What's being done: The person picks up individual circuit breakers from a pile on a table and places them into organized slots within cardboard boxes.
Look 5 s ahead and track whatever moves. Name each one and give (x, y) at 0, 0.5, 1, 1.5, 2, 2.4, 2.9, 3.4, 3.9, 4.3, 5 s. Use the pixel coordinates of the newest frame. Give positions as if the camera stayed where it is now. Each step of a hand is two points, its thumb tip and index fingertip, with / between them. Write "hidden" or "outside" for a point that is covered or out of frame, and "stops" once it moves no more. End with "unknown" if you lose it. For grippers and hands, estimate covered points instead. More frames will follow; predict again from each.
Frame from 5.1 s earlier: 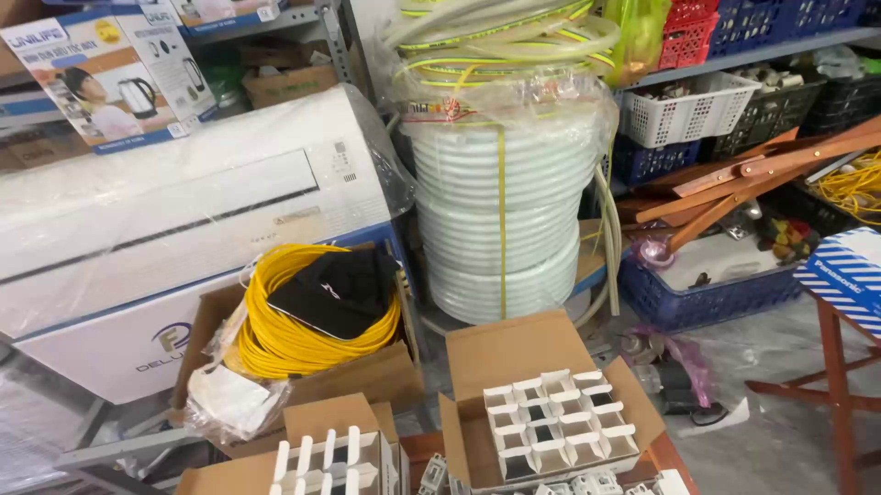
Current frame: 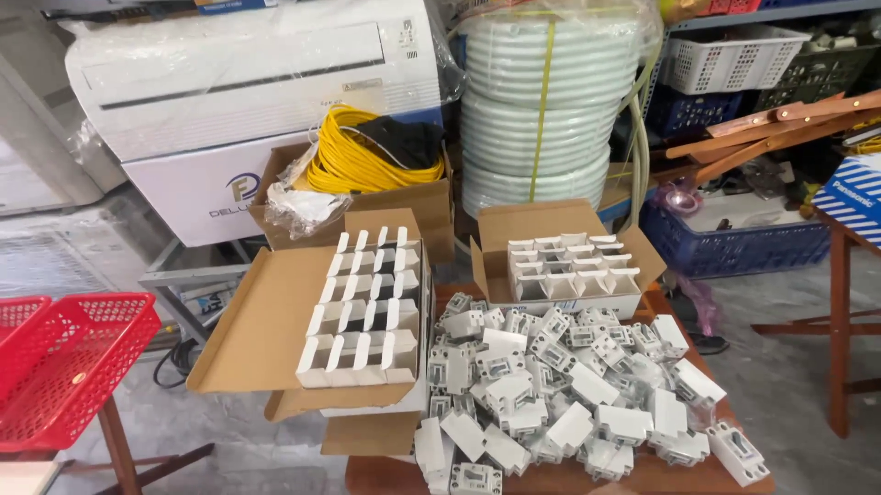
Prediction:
white circuit breaker: (476, 480) (476, 480) (477, 469) (500, 482) (519, 375) (524, 377) (509, 386) (509, 391) (502, 391) (489, 362) (522, 308)

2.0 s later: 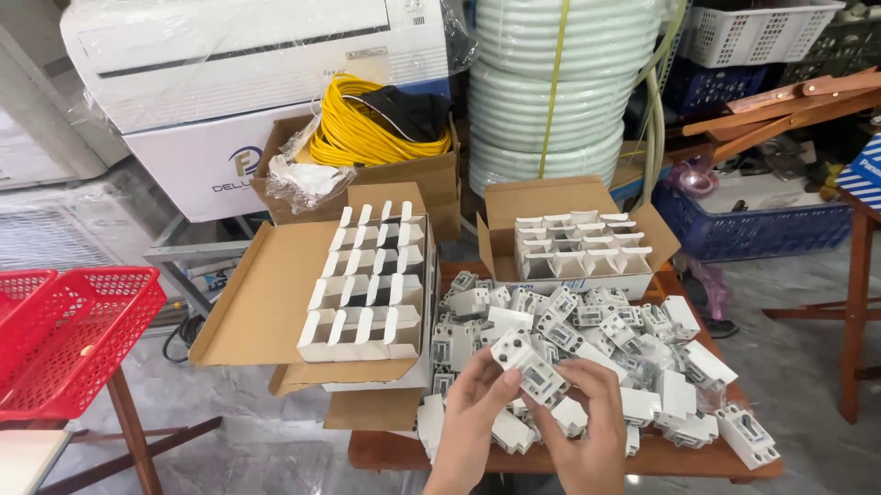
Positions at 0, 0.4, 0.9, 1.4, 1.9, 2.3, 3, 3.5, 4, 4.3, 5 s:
white circuit breaker: (529, 368) (534, 370) (517, 378) (517, 383) (509, 382) (497, 353) (532, 297) (526, 316) (512, 315) (516, 320) (508, 315)
left hand: (517, 373)/(516, 347) (535, 404)/(511, 347) (528, 420)/(505, 367) (525, 416)/(506, 375) (514, 413)/(499, 373) (498, 385)/(489, 348) (532, 329)/(522, 296) (525, 349)/(518, 311) (511, 346)/(507, 313) (507, 343)/(509, 316) (499, 337)/(499, 308)
right hand: (530, 404)/(553, 373) (557, 386)/(566, 346) (543, 392)/(533, 359) (541, 393)/(532, 369) (533, 390)/(528, 367) (520, 364)/(516, 340) (540, 325)/(545, 274) (532, 319)/(532, 292) (529, 316)/(522, 285) (531, 320)/(525, 290) (518, 338)/(511, 306)

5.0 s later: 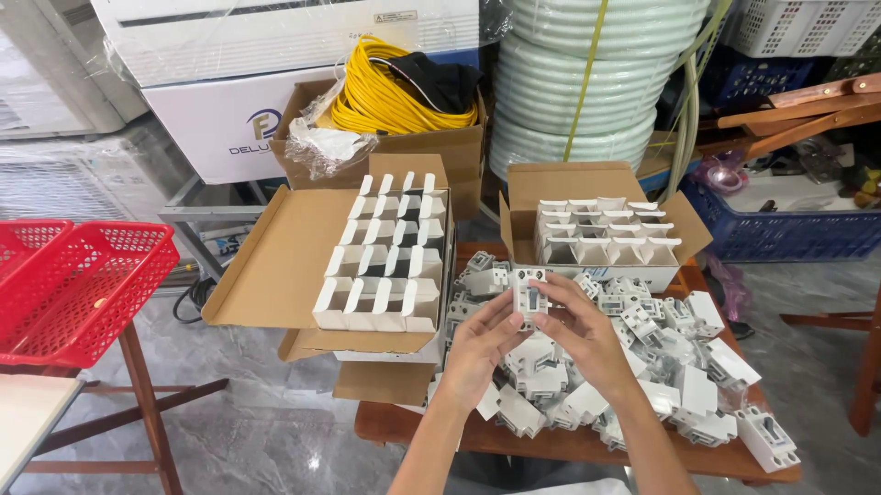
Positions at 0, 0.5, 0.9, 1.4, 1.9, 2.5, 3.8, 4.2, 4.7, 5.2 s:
right hand: (538, 320)/(532, 287) (539, 318)/(532, 289) (539, 321)/(532, 296) (536, 322)/(538, 287) (545, 321)/(544, 289) (545, 328)/(537, 296) (556, 319)/(560, 288) (553, 321)/(557, 291) stops

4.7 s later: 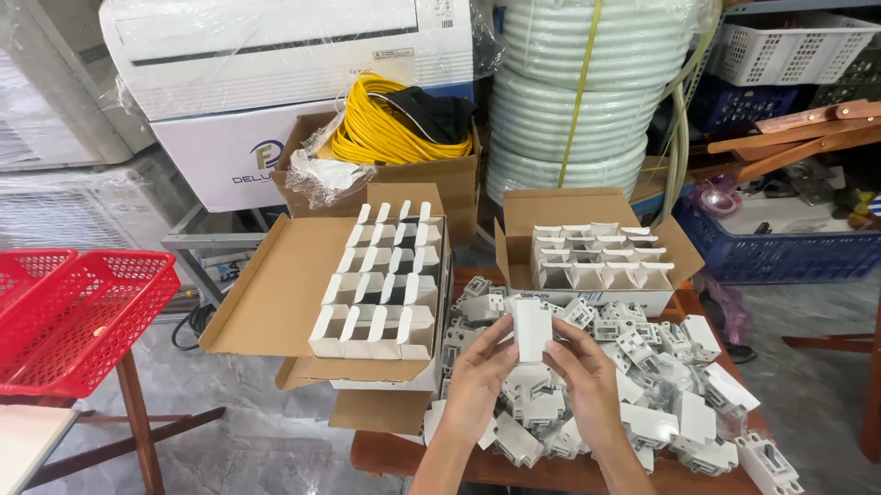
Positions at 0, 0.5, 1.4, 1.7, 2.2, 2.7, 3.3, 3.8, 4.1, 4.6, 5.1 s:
white circuit breaker: (531, 330) (530, 327) (534, 321) (538, 343) (533, 339) (528, 325) (534, 331) (541, 330) (544, 326) (552, 335) (552, 337)
left hand: (515, 348)/(511, 316) (511, 342)/(513, 314) (530, 351)/(520, 311) (531, 354)/(532, 322) (522, 341)/(521, 316) (513, 331)/(516, 316) (523, 340)/(514, 318) (521, 340)/(519, 319) (528, 349)/(521, 319) (540, 357)/(536, 340) (541, 361)/(532, 351)
right hand: (550, 347)/(551, 320) (545, 348)/(549, 321) (547, 343)/(549, 307) (555, 346)/(549, 312) (554, 340)/(546, 316) (545, 341)/(542, 319) (555, 341)/(559, 309) (549, 344)/(556, 308) (558, 340)/(556, 315) stops

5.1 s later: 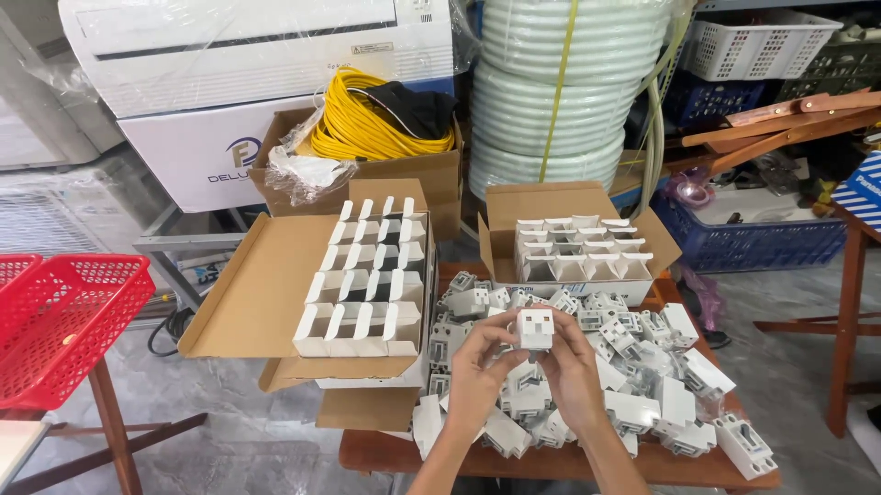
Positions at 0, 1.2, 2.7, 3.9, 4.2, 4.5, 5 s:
white circuit breaker: (535, 329) (519, 337) (605, 354) (593, 358) (600, 365) (577, 394) (529, 384)
small white cardboard box: (537, 269) (537, 269) (539, 268) (527, 286) (525, 349) (512, 414) (513, 402)
left hand: (525, 353)/(516, 343) (501, 329)/(506, 307) (552, 283)/(536, 279) (544, 290)/(523, 275) (552, 371)/(520, 328) (542, 440)/(510, 385) (536, 420)/(503, 373)
right hand: (547, 330)/(535, 311) (538, 335)/(528, 311) (610, 349)/(626, 345) (597, 354)/(602, 341) (602, 367)/(601, 346) (581, 404)/(583, 369) (526, 400)/(549, 373)

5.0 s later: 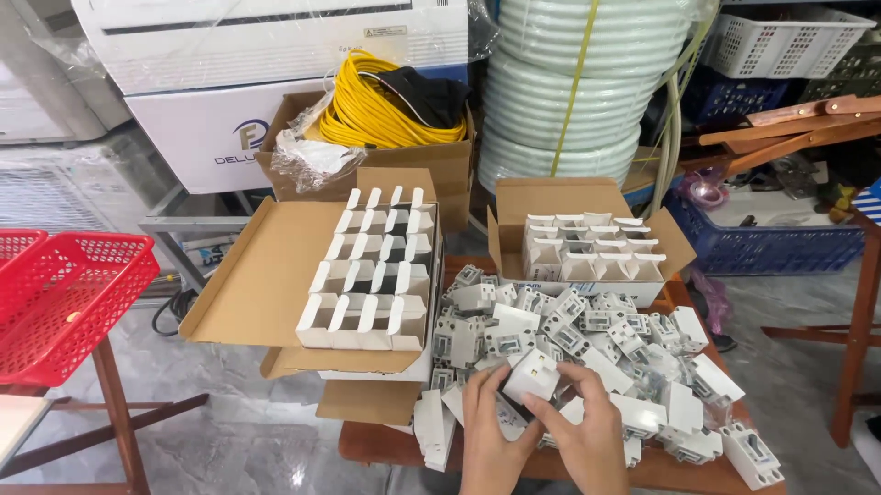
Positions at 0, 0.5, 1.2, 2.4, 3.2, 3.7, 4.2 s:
white circuit breaker: (533, 378) (523, 385) (503, 395) (508, 390) (519, 391) (518, 387) (511, 382)
small white cardboard box: (516, 396) (519, 396) (506, 391) (511, 386) (524, 385) (525, 382) (517, 377)
small clear plastic packet: hidden hidden hidden (603, 352) (535, 392) hidden hidden
left hand: (539, 415)/(507, 367) (536, 417)/(512, 364) (525, 416)/(494, 368) (529, 409)/(496, 361) (530, 418)/(519, 361) (522, 420)/(519, 359) (528, 405)/(511, 354)
right hand: (529, 394)/(554, 369) (521, 406)/(530, 368) (625, 364)/(626, 343) (609, 346)/(601, 339) (549, 395)/(533, 396) (542, 408)/(532, 402) (548, 397)/(569, 336)

